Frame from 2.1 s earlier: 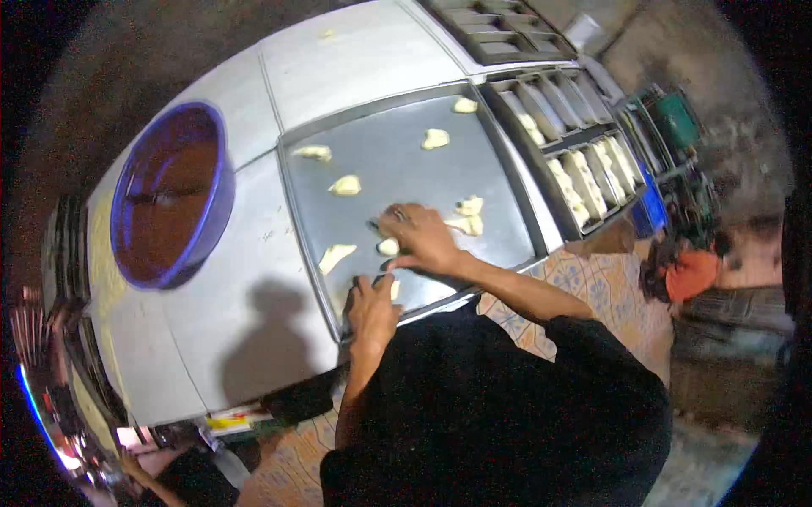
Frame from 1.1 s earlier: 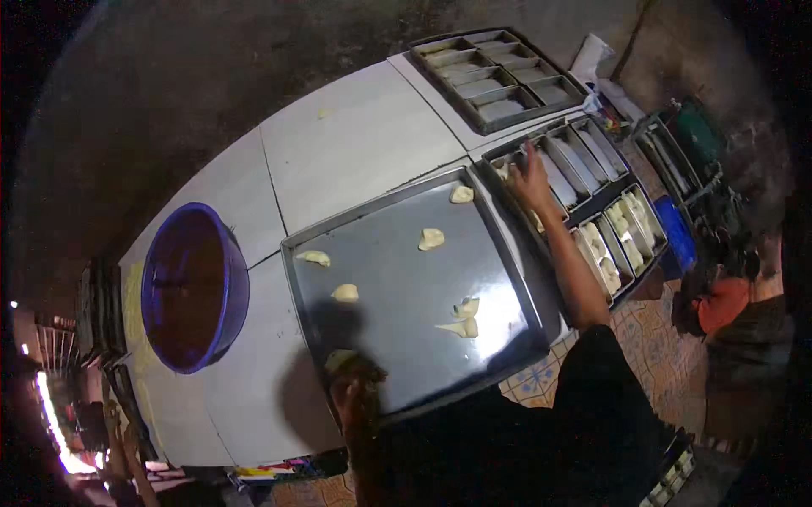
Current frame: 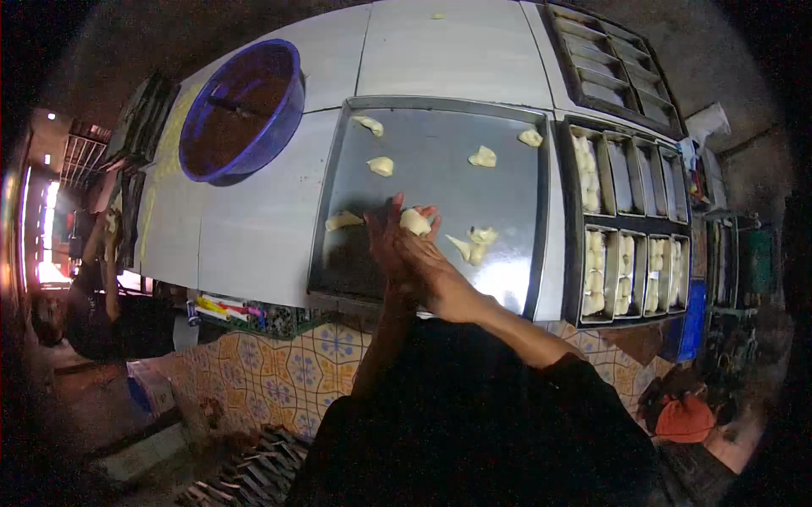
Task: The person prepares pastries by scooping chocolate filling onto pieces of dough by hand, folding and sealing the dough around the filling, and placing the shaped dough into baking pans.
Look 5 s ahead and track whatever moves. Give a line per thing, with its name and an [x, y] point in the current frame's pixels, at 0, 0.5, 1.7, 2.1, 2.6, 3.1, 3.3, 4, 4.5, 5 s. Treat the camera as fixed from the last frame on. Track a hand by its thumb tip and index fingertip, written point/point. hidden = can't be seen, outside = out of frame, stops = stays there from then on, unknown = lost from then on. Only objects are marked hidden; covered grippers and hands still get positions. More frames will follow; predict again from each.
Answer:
pale dough piece: [415, 222] [363, 220] [309, 115] [282, 140] [363, 200] [373, 244] [380, 257] [400, 216] stops
pale dough piece: [381, 166] [381, 166] [381, 166] [381, 166] [381, 166] [381, 166] [381, 166] [377, 167] [361, 230] [297, 106]
left hand: [374, 220]/[396, 201] [333, 206]/[350, 193] [258, 107]/[291, 111] [267, 97]/[285, 128] [317, 186]/[343, 182] [353, 228]/[362, 236] [375, 243]/[372, 240] [324, 250]/[324, 238] [366, 233]/[369, 230] [254, 107]/[283, 106]
right hand: [415, 293]/[401, 256] [362, 293]/[360, 259] [373, 228]/[403, 176] [359, 227]/[378, 193] [355, 217]/[360, 196] [358, 240]/[358, 230] [373, 239]/[382, 220] [383, 174]/[382, 165] [364, 217]/[359, 205] [375, 219]/[382, 168]

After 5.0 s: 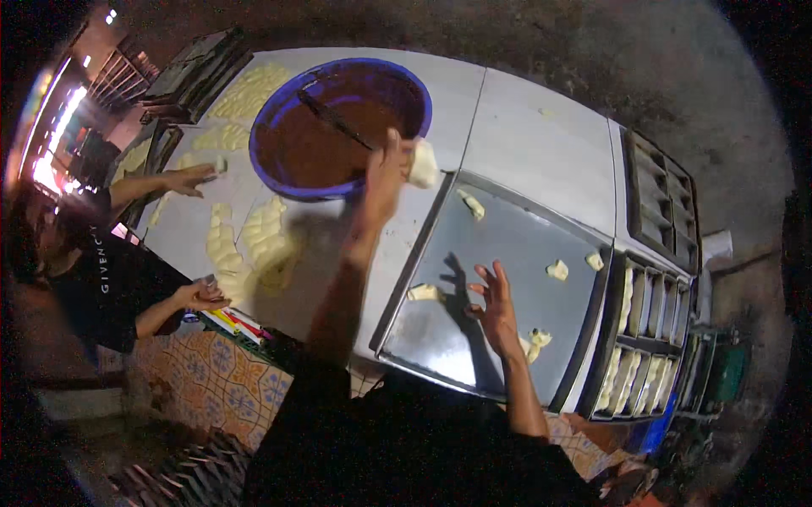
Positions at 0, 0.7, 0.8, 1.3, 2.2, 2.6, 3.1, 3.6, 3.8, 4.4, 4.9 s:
pale dough piece: [422, 164] [457, 271] [460, 279] [479, 340] hidden hidden hidden hidden hidden hidden [471, 313]
pale dough piece: [424, 293] [424, 293] [424, 293] [424, 293] [424, 293] [432, 328] [461, 325] [353, 181] [347, 178] [458, 297] [474, 355]
left hand: [374, 142]/[396, 151] [420, 224]/[459, 246] [435, 253]/[454, 262] [471, 330]/[469, 324] [374, 311]/[377, 313] [413, 317]/[420, 307] [429, 300]/[459, 299] [382, 153]/[370, 164] [361, 146]/[362, 173] [459, 300]/[458, 284] [472, 332]/[468, 327]
right hand: [492, 319]/[484, 258] [472, 272]/[461, 273] [467, 291]/[469, 281] [477, 340]/[480, 324] [447, 294]/[444, 277] [428, 333]/[425, 315] [441, 333]/[457, 281] [469, 298]/[490, 254] [461, 297]/[478, 253] [461, 315]/[461, 300] [483, 336]/[482, 324]

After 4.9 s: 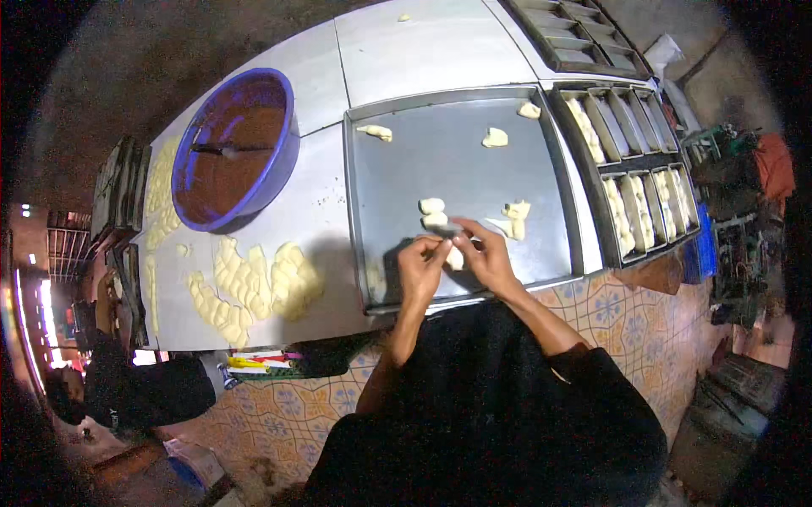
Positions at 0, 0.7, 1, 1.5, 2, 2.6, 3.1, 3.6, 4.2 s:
pale dough piece: [453, 257] [454, 271] [457, 215] stops
pale dough piece: [495, 137] [495, 137] [495, 137] [439, 171] [407, 219] [278, 163] [371, 180] [431, 213] [449, 251]
left hand: [446, 239]/[442, 237] [446, 251]/[423, 220] [386, 237]/[381, 224] [401, 227]/[395, 213] [387, 216]/[409, 201] [263, 125]/[293, 152] [326, 165]/[370, 162] [428, 216]/[431, 211] [435, 244]/[416, 208]
right hand: [456, 236]/[453, 227] [449, 257]/[437, 242] [460, 217]/[459, 178] [432, 182]/[435, 166] [390, 231]/[382, 204] [399, 184]/[402, 158] [398, 176]/[389, 182] [442, 200]/[438, 188] [455, 247]/[441, 222]

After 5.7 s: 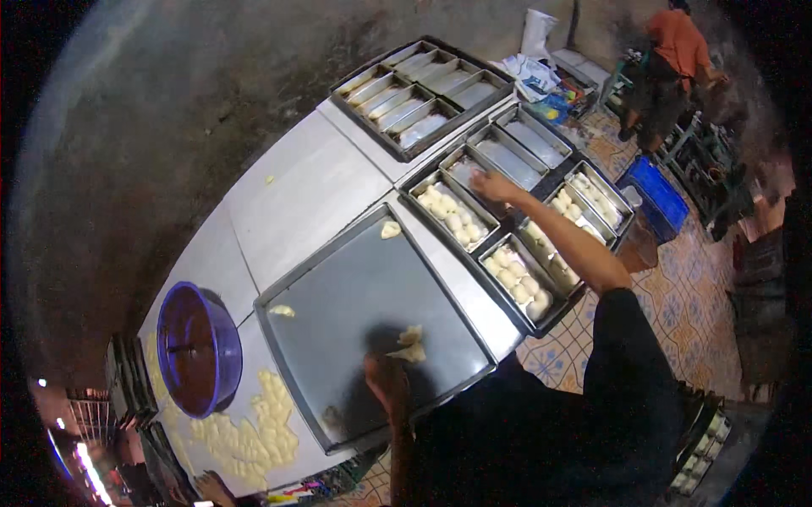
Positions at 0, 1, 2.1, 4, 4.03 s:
pale dough piece: [391, 229] [380, 344] [256, 340] [376, 346] [376, 346]
left hand: [390, 353]/[385, 351] [370, 357]/[359, 345] [226, 325]/[243, 329] [347, 390]/[346, 387] [349, 390]/[348, 386]
right hand: [474, 172]/[476, 178] [371, 346]/[364, 332] [309, 375]/[312, 342] [395, 334]/[390, 317] [404, 329]/[400, 314]

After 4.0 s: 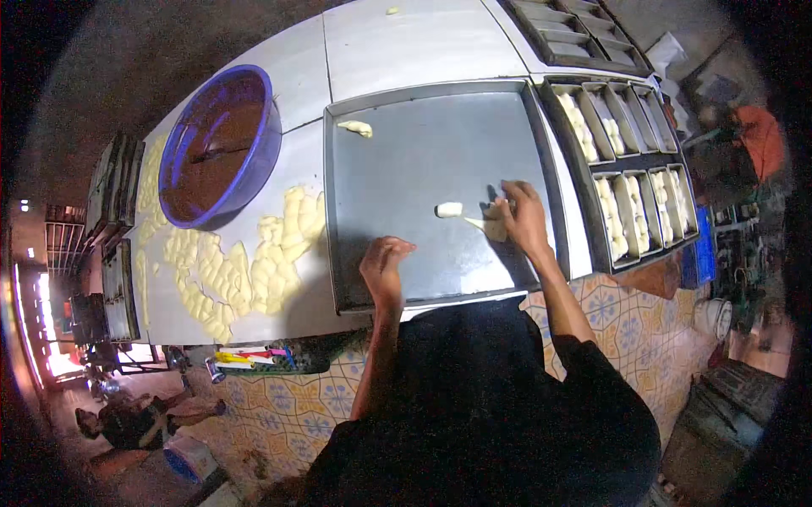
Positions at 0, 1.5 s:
pale dough piece: [497, 209] [249, 165]
left hand: [402, 243]/[402, 239] [230, 123]/[257, 141]
right hand: [491, 204]/[492, 188] [401, 182]/[404, 152]

